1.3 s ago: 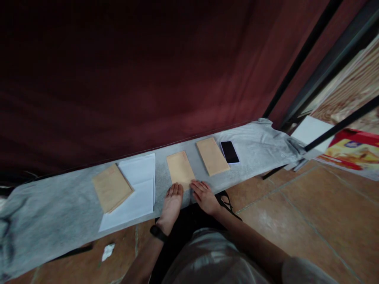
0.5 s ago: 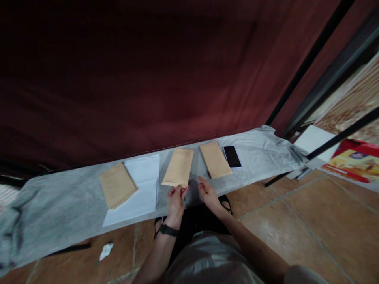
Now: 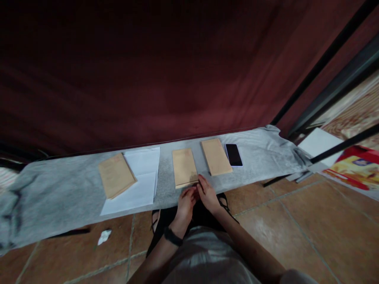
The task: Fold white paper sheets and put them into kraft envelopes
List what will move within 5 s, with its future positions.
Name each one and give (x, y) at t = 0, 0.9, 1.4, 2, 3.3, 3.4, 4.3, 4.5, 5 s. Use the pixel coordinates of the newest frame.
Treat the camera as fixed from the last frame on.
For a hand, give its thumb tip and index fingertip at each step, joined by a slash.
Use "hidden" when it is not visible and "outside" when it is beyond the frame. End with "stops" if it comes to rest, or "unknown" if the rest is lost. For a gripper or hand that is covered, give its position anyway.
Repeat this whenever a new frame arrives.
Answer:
kraft envelope: (185, 167) (184, 167) (184, 168) (201, 157) (217, 157) stops
left hand: (194, 186)/(195, 186) (190, 197)/(182, 185) (180, 186)/(177, 177) (195, 181)/(194, 173) (188, 190)/(192, 186) (188, 190)/(192, 187) (164, 189)/(160, 180) (161, 192)/(155, 185) (155, 191)/(151, 185)
right hand: (198, 185)/(196, 176) (195, 193)/(193, 183) (194, 193)/(193, 183) (206, 174)/(204, 180) (218, 170)/(217, 176) stops

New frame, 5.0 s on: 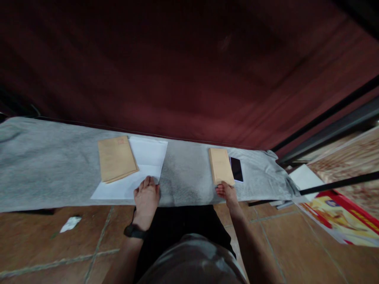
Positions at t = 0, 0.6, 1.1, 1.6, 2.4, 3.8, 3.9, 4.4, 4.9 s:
white paper sheet: (141, 168) (142, 166) (139, 149) (187, 173) stops
left hand: (157, 185)/(153, 179) (147, 185)/(147, 181) (142, 171)/(140, 171) (195, 198)/(199, 193) (168, 182)/(166, 171) (185, 186)/(184, 176) (185, 185)/(183, 174) (185, 182)/(184, 171) (178, 181)/(173, 170)
right hand: (221, 181)/(219, 187) (221, 181)/(218, 187) (223, 183)/(219, 188) (197, 185)/(196, 182) (202, 177)/(205, 169) (192, 184)/(192, 175) (193, 182)/(192, 173) (189, 182)/(192, 171) (197, 186)/(200, 175)

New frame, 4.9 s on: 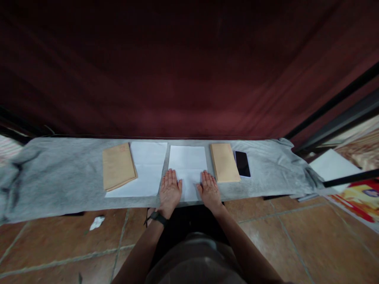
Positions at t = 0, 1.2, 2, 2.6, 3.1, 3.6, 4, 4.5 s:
white paper sheet: (188, 170) (185, 174) (187, 174) (188, 166) (189, 167) (182, 183) (185, 176) (187, 173)
left hand: (179, 182)/(174, 171) (177, 156)/(173, 149) (174, 177)/(170, 174) (161, 179)/(158, 176) (153, 178)/(163, 178) (149, 184)/(160, 184) (169, 192)/(169, 188) unknown
right hand: (198, 185)/(202, 174) (191, 155)/(193, 149) (195, 195)/(195, 181) (203, 187)/(196, 180) (222, 167)/(214, 165) (210, 156)/(208, 158) (203, 152)/(200, 143) (213, 193)/(203, 180)

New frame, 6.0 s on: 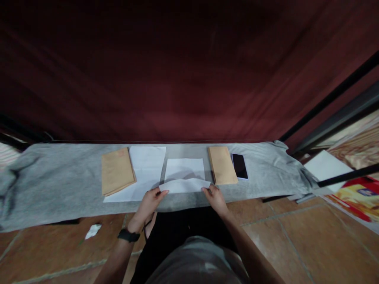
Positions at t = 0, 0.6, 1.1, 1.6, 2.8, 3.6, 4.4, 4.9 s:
white paper sheet: (185, 177) (184, 173) (184, 172) stops
left hand: (167, 191)/(168, 193) (168, 176)/(167, 180) (170, 170)/(165, 174) (170, 169)/(164, 172) (183, 175)/(179, 166) (180, 177)/(179, 168) (183, 175)/(179, 166) (183, 175)/(179, 166)
right hand: (203, 189)/(202, 187) (200, 178)/(204, 169) (200, 172)/(203, 165) (199, 170)/(199, 162) (189, 173)/(192, 164) (180, 169)/(181, 163) (192, 167)/(196, 160) (190, 177)/(192, 167)

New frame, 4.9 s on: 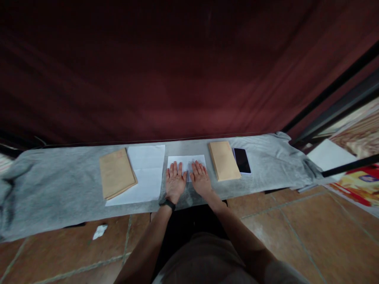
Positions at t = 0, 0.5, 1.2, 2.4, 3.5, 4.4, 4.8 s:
left hand: (185, 173)/(180, 164) (189, 173)/(186, 165) (186, 175)/(181, 166) (185, 163)/(180, 155) (187, 180)/(186, 169) stops
right hand: (192, 174)/(194, 165) (192, 177)/(191, 167) (191, 176)/(191, 167) (191, 176)/(191, 167) (191, 175)/(191, 167) (188, 164)/(191, 156) (194, 168)/(198, 159)

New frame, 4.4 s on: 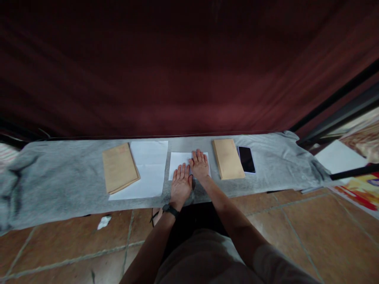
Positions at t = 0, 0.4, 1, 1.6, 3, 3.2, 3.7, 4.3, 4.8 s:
left hand: (190, 177)/(188, 167) (190, 177)/(188, 166) (190, 177)/(188, 167) (184, 179)/(177, 170) (200, 168)/(195, 158) (198, 163)/(193, 154) (188, 160)/(182, 152) (185, 172)/(178, 163) (185, 172)/(178, 163)
right hand: (191, 161)/(194, 153) (196, 166)/(201, 157) (200, 177)/(203, 167) (200, 185)/(203, 173) (201, 185)/(204, 172) (201, 184)/(204, 172) (201, 185)/(204, 172) (201, 184)/(204, 173) (189, 178)/(188, 170)

